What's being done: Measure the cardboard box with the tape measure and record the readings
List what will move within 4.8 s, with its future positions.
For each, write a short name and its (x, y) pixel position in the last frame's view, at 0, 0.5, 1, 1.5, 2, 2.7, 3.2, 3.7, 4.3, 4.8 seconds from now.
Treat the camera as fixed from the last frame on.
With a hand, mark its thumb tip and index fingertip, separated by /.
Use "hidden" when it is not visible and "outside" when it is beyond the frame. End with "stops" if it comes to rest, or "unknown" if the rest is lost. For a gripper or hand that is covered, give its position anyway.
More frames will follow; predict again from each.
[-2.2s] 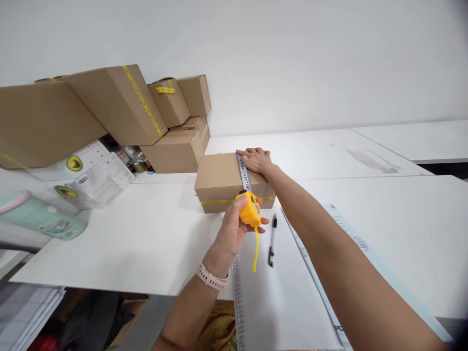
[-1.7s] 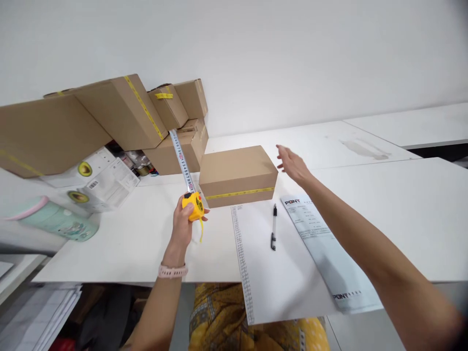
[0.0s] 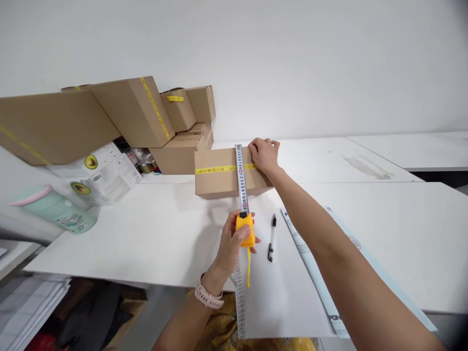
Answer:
yellow tape measure: (245, 230) (250, 229) (250, 231) (249, 232) (242, 233) (205, 299) (228, 324) (210, 206) (221, 172) (221, 172)
small cardboard box with yellow tape: (231, 173) (231, 172) (230, 172) (230, 172) (231, 172) (234, 182) stops
black and clear pen: (272, 238) (272, 238) (272, 238) (272, 238) (272, 238) (272, 238) (272, 238) (270, 236) (289, 235) (288, 239)
left hand: (249, 224)/(247, 215) (254, 222)/(253, 216) (256, 229)/(249, 216) (256, 230)/(249, 217) (247, 233)/(241, 216) (207, 314)/(208, 271) outside/(220, 276) (221, 224)/(205, 192) (234, 200)/(236, 196) (253, 264)/(260, 249)
right hand: (252, 144)/(247, 149) (247, 149)/(235, 145) (244, 154)/(233, 147) (244, 152)/(234, 147) (246, 151)/(239, 139) (245, 188)/(244, 181) (258, 245)/(249, 258) (266, 224)/(274, 222) (290, 230)/(282, 223) (279, 220)/(268, 221)

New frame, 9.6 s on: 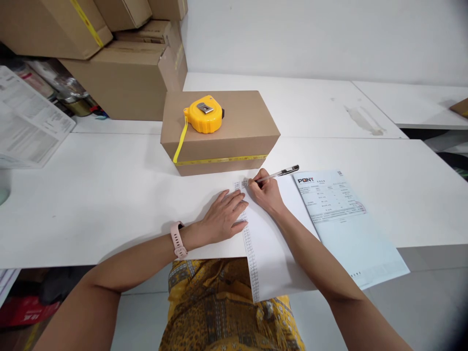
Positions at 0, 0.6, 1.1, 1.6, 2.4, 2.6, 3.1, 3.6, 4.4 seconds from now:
black and clear pen: (275, 175) (274, 174) (275, 174) (276, 174) (277, 173) (277, 174) (274, 174) (273, 185) (266, 186)
right hand: (249, 181)/(256, 185) (249, 182)/(256, 184) (249, 182)/(256, 184) (251, 182)/(257, 183) (251, 181)/(258, 183) (250, 181)/(256, 184) (250, 182)/(257, 184) (276, 175)/(263, 167) (281, 167)/(277, 156)

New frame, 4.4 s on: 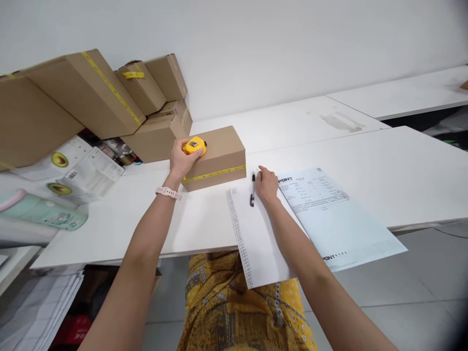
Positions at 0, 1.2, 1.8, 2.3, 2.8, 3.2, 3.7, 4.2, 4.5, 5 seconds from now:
yellow tape measure: (195, 147) (153, 155) (160, 155) (160, 154) (178, 192) (213, 198) (216, 174) (220, 173) (221, 177) (218, 178)
left hand: (202, 151)/(191, 143) (145, 146)/(152, 149) (151, 146)/(161, 152) (152, 144)/(162, 152) (174, 194)/(182, 187) (206, 193)/(217, 188) (206, 164)/(218, 168) (212, 163)/(221, 169) (213, 167)/(224, 170) (211, 172)/(221, 172)
right hand: (262, 174)/(259, 167) (235, 130)/(241, 136) (232, 135)/(235, 139) (231, 136)/(237, 141) (219, 114)/(228, 125) (210, 121)/(214, 133) (212, 118)/(210, 128) (207, 126)/(213, 137) (207, 127)/(213, 136) (210, 120)/(210, 126)

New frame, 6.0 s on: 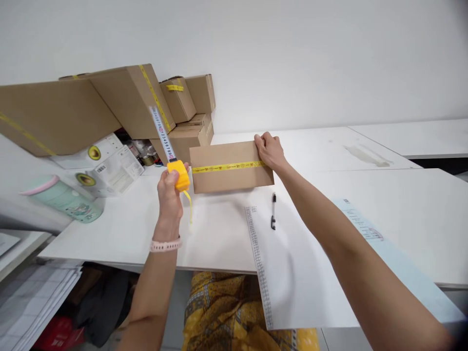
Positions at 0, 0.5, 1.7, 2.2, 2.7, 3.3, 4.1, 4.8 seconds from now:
yellow tape measure: (178, 175) (247, 213) (245, 223) (244, 224) (245, 225) (228, 233) (214, 218) (202, 204)
left hand: (179, 170)/(182, 168) (252, 213)/(246, 202) (250, 225)/(244, 211) (249, 226)/(242, 212) (250, 227)/(244, 214) (232, 242)/(226, 217) unknown
right hand: (256, 134)/(257, 143) (258, 128)/(255, 139) (247, 142)/(234, 135) (247, 142)/(235, 136) (246, 144)/(234, 136) (245, 144)/(242, 135) (261, 169)/(253, 169) (269, 197)/(276, 198)

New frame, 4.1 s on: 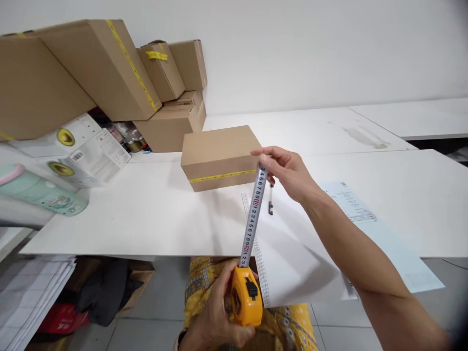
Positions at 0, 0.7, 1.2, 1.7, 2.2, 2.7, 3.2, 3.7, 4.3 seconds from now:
yellow tape measure: (209, 207) (195, 193) (209, 144) stops
black and clear pen: (271, 198) (271, 197) (271, 197) (308, 199) (281, 183) stops
right hand: (260, 152)/(251, 153) (267, 183)/(273, 183) (278, 189)/(269, 190) (289, 181)/(283, 185) (254, 181)/(261, 187) (255, 183)/(263, 188) (258, 184)/(266, 190) stops

